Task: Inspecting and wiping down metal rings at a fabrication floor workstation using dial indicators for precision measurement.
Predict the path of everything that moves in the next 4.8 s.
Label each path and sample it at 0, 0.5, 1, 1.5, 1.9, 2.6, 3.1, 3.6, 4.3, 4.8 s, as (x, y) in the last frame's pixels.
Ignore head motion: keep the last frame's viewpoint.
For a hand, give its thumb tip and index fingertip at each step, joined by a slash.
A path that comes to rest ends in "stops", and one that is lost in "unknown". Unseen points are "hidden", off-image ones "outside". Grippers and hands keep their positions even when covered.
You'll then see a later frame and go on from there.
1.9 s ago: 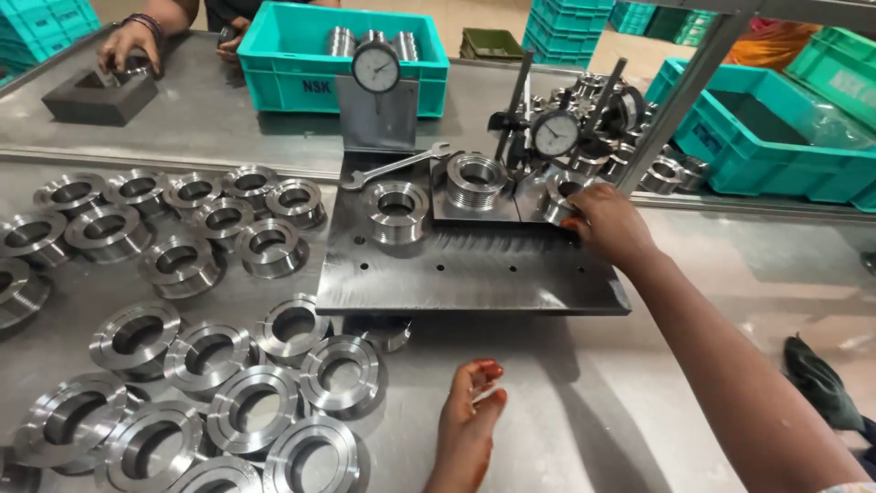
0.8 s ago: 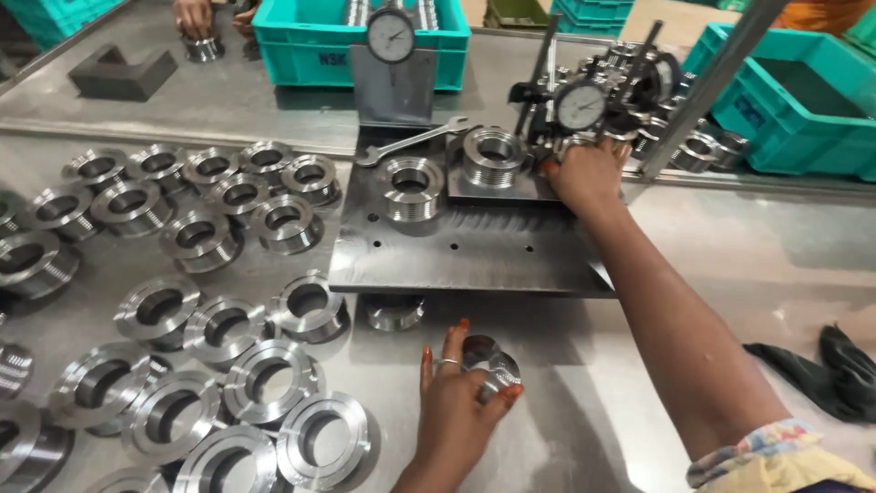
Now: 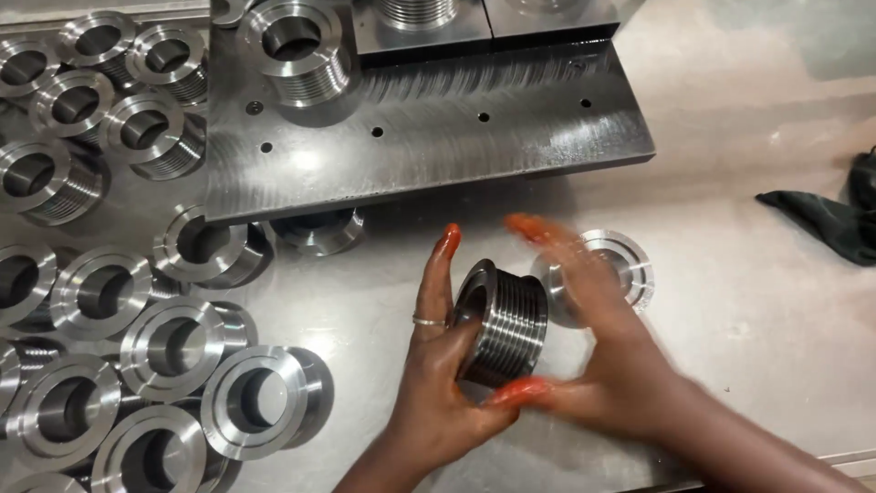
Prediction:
grooved steel ring: (500, 325) (507, 333) (518, 333) (485, 304) (446, 291) (549, 87) outside outside (604, 88) (663, 247)
grooved steel ring: (319, 230) (319, 230) (319, 230) (319, 230) (319, 230) (313, 225) (353, 266) (373, 265) (416, 280) (472, 318)
left hand: (527, 389)/(521, 326) (515, 402)/(521, 353) (523, 400)/(527, 355) (506, 349)/(495, 265) (377, 268)/(450, 236) (386, 262)/(340, 224) (389, 281)/(354, 274) (416, 298)/(378, 275) (437, 308)/(428, 278) (498, 380)/(478, 288)
right hand: (502, 373)/(530, 238) (514, 322)/(490, 263) (540, 291)/(483, 269) (533, 257)/(485, 258) (488, 371)/(488, 319) (550, 163)/(572, 135) (527, 6)/outside outside (595, 137)/(618, 121) (601, 286)/(614, 221)

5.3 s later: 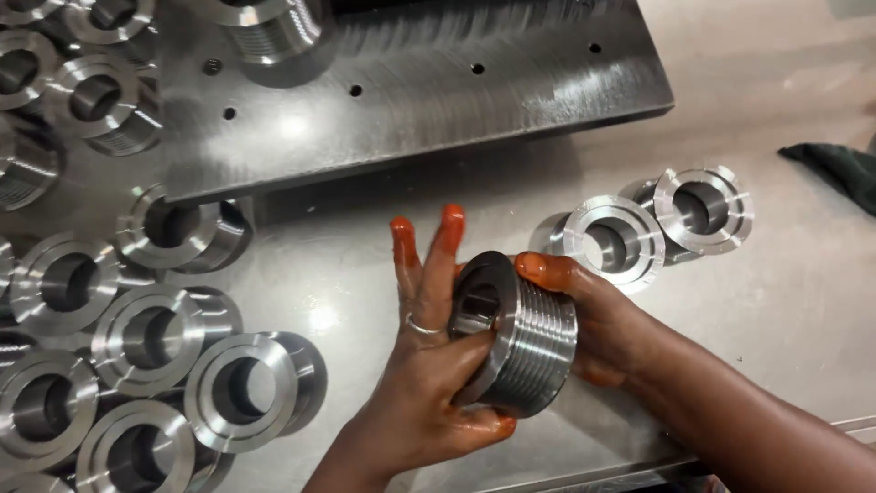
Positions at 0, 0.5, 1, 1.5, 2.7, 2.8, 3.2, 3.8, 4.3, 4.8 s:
grooved steel ring: (515, 333) (529, 311) (497, 309) (430, 299) outside outside outside outside (753, 140) (708, 143)
grooved steel ring: (246, 392) (246, 392) (246, 392) (246, 392) (246, 392) (246, 392) (252, 371) (410, 359) (423, 353) (519, 299)
left hand: (517, 405)/(512, 361) (522, 386)/(517, 347) (543, 389)/(515, 277) (333, 273)/(414, 217) (468, 277)/(429, 217) (476, 284)/(441, 226) (394, 358)/(379, 333) (405, 361)/(376, 317) (512, 339)/(472, 246) (543, 361)/(526, 317)
right hand: (537, 259)/(471, 287) (554, 247)/(469, 264) (535, 236)/(470, 251) (492, 388)/(496, 336) outside outside outside outside (739, 150)/(752, 141) (498, 365)/(507, 209)

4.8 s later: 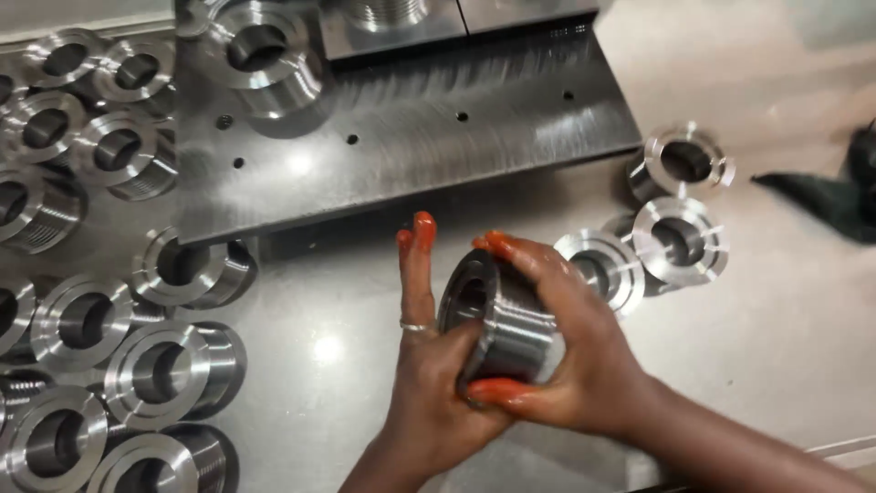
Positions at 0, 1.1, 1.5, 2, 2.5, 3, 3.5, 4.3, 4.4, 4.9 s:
grooved steel ring: (498, 322) (515, 314) (453, 300) (426, 349) (518, 32) outside outside (727, 152) (724, 181) (748, 195)
grooved steel ring: (164, 373) (164, 373) (164, 373) (164, 373) (164, 373) (164, 373) (213, 354) (432, 325) (445, 320) (495, 335)
left hand: (530, 383)/(513, 342) (524, 407)/(523, 328) (371, 285)/(439, 264) (371, 289)/(424, 243) (398, 300)/(393, 258) (362, 313)/(325, 271) (236, 367)/(182, 350) (477, 395)/(431, 264) (485, 384)/(440, 256) (533, 393)/(513, 338)
right hand: (488, 387)/(494, 246) (538, 294)/(491, 244) (478, 362)/(501, 295) (445, 408)/(440, 370) (537, 80)/(537, 44) (481, 13)/outside (468, 10)/outside (722, 174)/(750, 178) (715, 203)/(726, 194) (475, 416)/(494, 269)

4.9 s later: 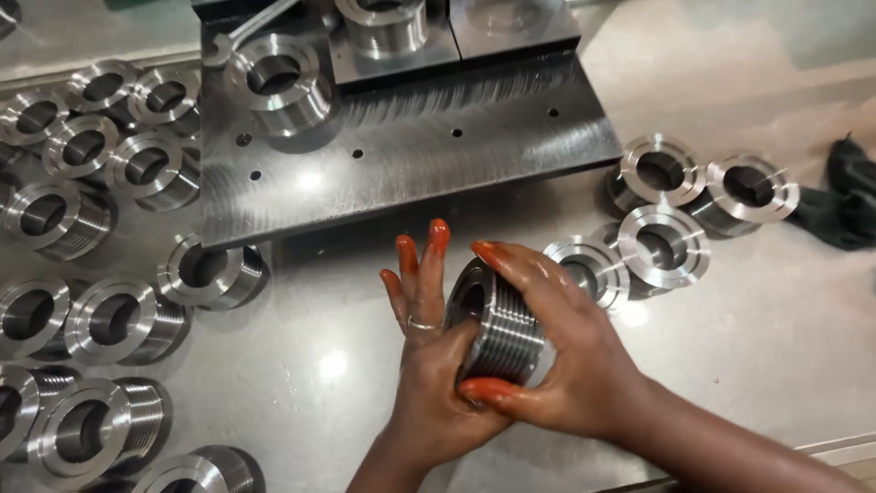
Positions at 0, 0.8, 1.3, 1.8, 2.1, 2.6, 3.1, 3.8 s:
grooved steel ring: (495, 323) (523, 323) (517, 317) (507, 306) (478, 272) (453, 313) (491, 98) outside
grooved steel ring: (209, 270) (209, 270) (209, 270) (209, 270) (209, 270) (209, 270) (207, 262) (320, 289)
left hand: (533, 380)/(513, 326) (516, 389)/(517, 344) (530, 370)/(516, 335) (527, 363)/(519, 283) (436, 280)/(451, 244) (393, 271)/(447, 243) (262, 284)/(269, 254) (342, 306)/(311, 308)
right hand: (474, 400)/(492, 256) (541, 253)/(480, 261) (529, 318)/(499, 238) (525, 262)/(493, 233) (490, 299)/(508, 222) (468, 470)/(439, 350) (534, 142)/(514, 99) outside

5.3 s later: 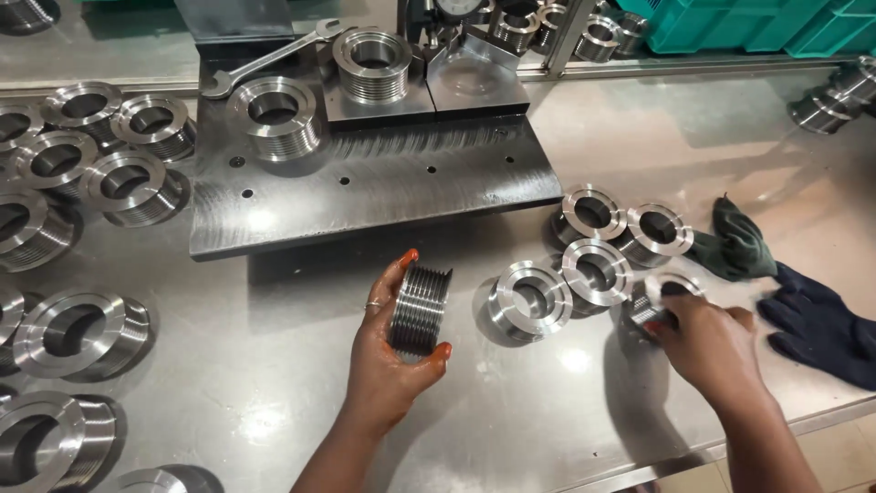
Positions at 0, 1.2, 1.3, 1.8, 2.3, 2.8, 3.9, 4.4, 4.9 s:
grooved steel ring: (419, 310) (477, 360) (468, 351) (431, 309) (436, 320) (437, 287) (491, 78) (501, 70) (579, 248)
left hand: (453, 350)/(438, 288) (476, 371)/(476, 337) (481, 368)/(472, 338) (446, 311)/(439, 263) (364, 291)/(412, 261) (345, 304)/(425, 288) (434, 332)/(422, 302) (237, 448)/(220, 423) unknown
right hand: (655, 327)/(665, 315) (488, 269)/(440, 305) (486, 272)/(440, 272) (463, 279)/(454, 244) (457, 353)/(460, 273) (466, 325)/(448, 307) (466, 99)/(485, 88) (461, 91)/(487, 85) (579, 285)/(574, 268)

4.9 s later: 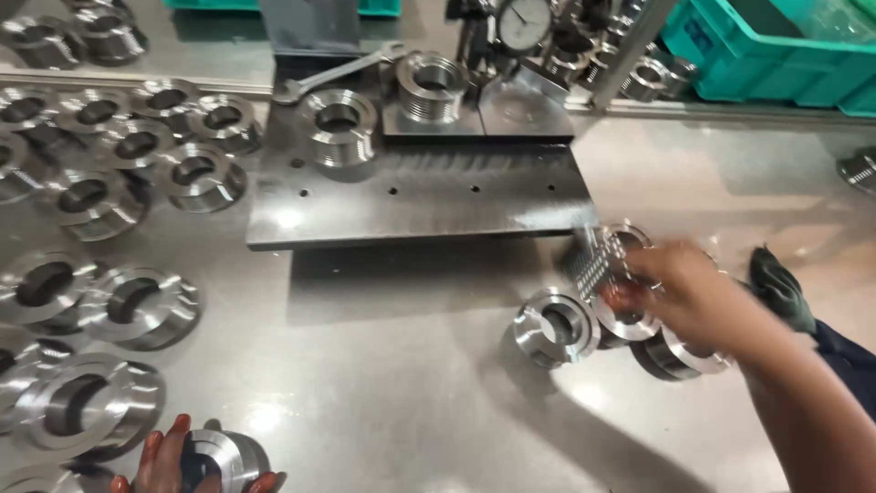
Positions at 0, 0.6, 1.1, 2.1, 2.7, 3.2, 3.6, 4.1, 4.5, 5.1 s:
grooved steel ring: (605, 267) (618, 375) stops
grooved steel ring: hidden (522, 315) (540, 313) (516, 280) (483, 310) (471, 293) (531, 124) (520, 92) (519, 96) (522, 179)
right hand: (611, 290)/(606, 275) (585, 383)/(622, 297) (542, 277)/(489, 299) (532, 278)/(496, 267) (494, 370)/(511, 296) (496, 331)/(497, 305) (537, 151)/(546, 127) (498, 120)/(526, 109) (499, 118)/(521, 109) (531, 204)/(542, 195)

